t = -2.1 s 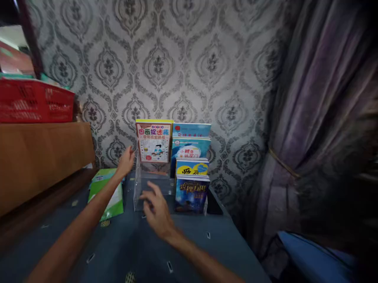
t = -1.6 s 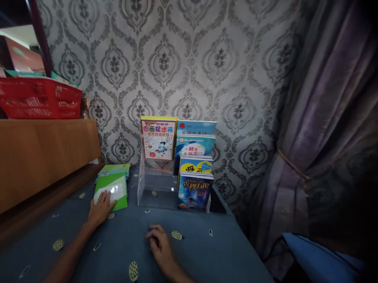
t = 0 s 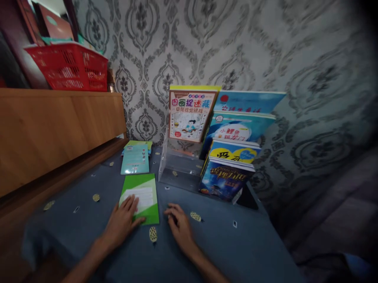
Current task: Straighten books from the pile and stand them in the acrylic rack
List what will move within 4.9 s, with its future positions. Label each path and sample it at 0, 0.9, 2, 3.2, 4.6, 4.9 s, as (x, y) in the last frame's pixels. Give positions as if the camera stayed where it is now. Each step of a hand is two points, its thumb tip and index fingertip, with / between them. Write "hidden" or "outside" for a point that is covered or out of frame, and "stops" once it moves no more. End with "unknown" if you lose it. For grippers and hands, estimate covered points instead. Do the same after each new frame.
green picture puzzle book: (139, 197) (149, 222) (150, 220) (163, 237) (170, 254) (170, 247)
left hand: (142, 216)/(140, 198) (154, 213)/(161, 200) (145, 196)/(151, 188) (163, 205)/(171, 199) (173, 270)/(183, 244) (153, 222)/(170, 231)
right hand: (170, 215)/(163, 213) (164, 225)/(155, 213) (158, 201)/(162, 190) (177, 278)/(165, 258) unknown

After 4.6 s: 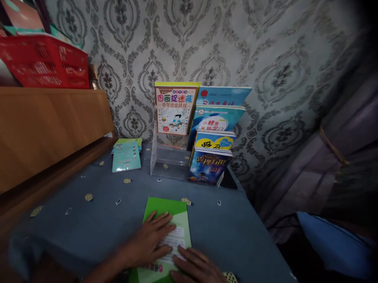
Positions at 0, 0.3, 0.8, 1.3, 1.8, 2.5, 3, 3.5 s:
green picture puzzle book: (165, 235) (163, 225) (172, 192) (172, 199) (166, 203) (169, 203) stops
left hand: (170, 249)/(177, 227) (148, 209)/(164, 216) (150, 178)/(154, 186) unknown

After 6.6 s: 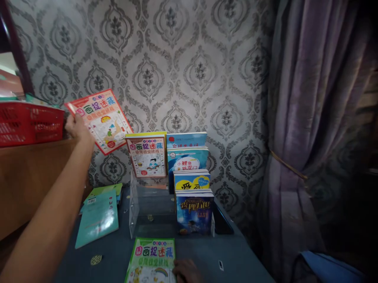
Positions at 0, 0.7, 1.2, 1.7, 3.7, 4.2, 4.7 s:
red picture puzzle book: (103, 122) (111, 143) (112, 146) (132, 169) (148, 154) stops
left hand: (78, 115)/(81, 117) (91, 125)/(89, 128) (88, 119)/(91, 121) (113, 149)/(116, 150) (137, 162)/(134, 157) (147, 137)/(144, 129) unknown

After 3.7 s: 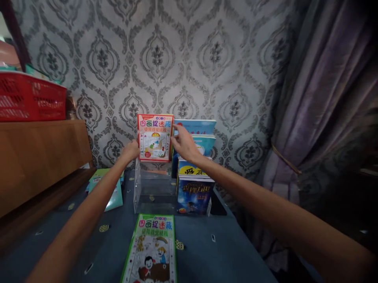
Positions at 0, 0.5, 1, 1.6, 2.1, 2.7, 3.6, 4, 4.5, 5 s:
green picture puzzle book: (152, 250) (152, 250) (152, 250) (152, 250) (152, 250) (152, 250) (152, 258) stops
left hand: (143, 146)/(140, 141) (155, 121)/(152, 113) unknown
right hand: (173, 137)/(168, 124) (167, 175)/(157, 170) (173, 190)/(164, 188) (179, 190)/(170, 189) (179, 200)/(171, 199) (174, 236)/(166, 230) (160, 252)/(153, 240) (164, 233)/(168, 217) stops

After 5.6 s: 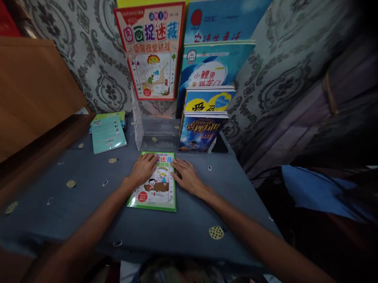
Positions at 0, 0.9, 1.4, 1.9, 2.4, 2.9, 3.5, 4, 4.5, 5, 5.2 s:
left hand: (155, 163)/(160, 158) (167, 162)/(175, 160) (165, 171)/(175, 169) (163, 197)/(176, 197) (161, 211)/(175, 210) (160, 202)/(160, 201) (182, 191)/(179, 184) (183, 187)/(182, 184) (181, 185)/(182, 184) (182, 187)/(182, 184) (182, 189)/(180, 186)
right hand: (172, 174)/(168, 165) (180, 168)/(174, 156) (179, 168)/(173, 156) (178, 169)/(170, 163) (174, 161)/(169, 156) (183, 174)/(178, 172) (187, 176)/(179, 175) (189, 172)/(182, 171) (190, 172)/(183, 171) (191, 174)/(183, 173) (186, 183)/(179, 183)

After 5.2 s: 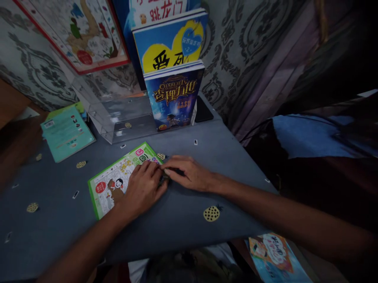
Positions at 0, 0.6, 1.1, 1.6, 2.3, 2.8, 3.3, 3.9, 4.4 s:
green picture puzzle book: (129, 181) (128, 190) (144, 186) (147, 177) (146, 176) (146, 178) (146, 178) (145, 179) (144, 181)
left hand: (165, 177)/(163, 173) (139, 167)/(140, 154) (137, 164)/(131, 159) (146, 170)/(148, 167) (172, 212)/(171, 199) (172, 209)/(173, 202) (171, 208)/(173, 203) (168, 205)/(174, 203) (166, 180)/(171, 170)
right hand: (166, 169)/(159, 171) (166, 178)/(164, 179) (166, 160)/(161, 159) (163, 153)/(156, 149) (165, 161)/(157, 158) (176, 182)/(167, 181) (177, 183)/(167, 183) (183, 204)/(172, 204) (182, 221)/(175, 224)

